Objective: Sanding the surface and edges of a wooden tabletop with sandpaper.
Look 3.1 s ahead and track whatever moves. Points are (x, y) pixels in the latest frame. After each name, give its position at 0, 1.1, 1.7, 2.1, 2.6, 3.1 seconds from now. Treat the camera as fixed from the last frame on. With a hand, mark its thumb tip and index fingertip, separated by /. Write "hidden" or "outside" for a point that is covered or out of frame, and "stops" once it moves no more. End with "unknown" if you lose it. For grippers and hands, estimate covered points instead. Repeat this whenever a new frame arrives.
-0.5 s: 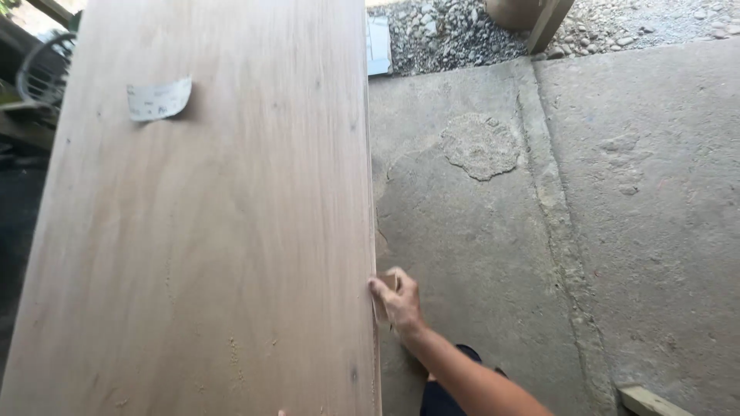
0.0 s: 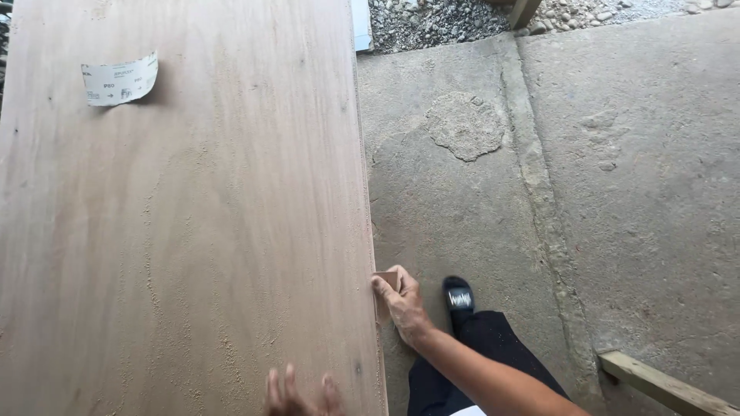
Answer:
small brown sandpaper sanding block: (385, 291) (371, 155) (372, 172) (371, 158) (371, 167) (368, 137)
left hand: (325, 377)/(290, 370) (312, 226)/(274, 220) (311, 223)/(274, 218) (311, 225)/(274, 220) stops
right hand: (375, 279)/(379, 283) (362, 149)/(365, 152) (358, 160)/(363, 164) (363, 143)/(366, 149) (362, 148)/(369, 153) (359, 128)/(362, 136)

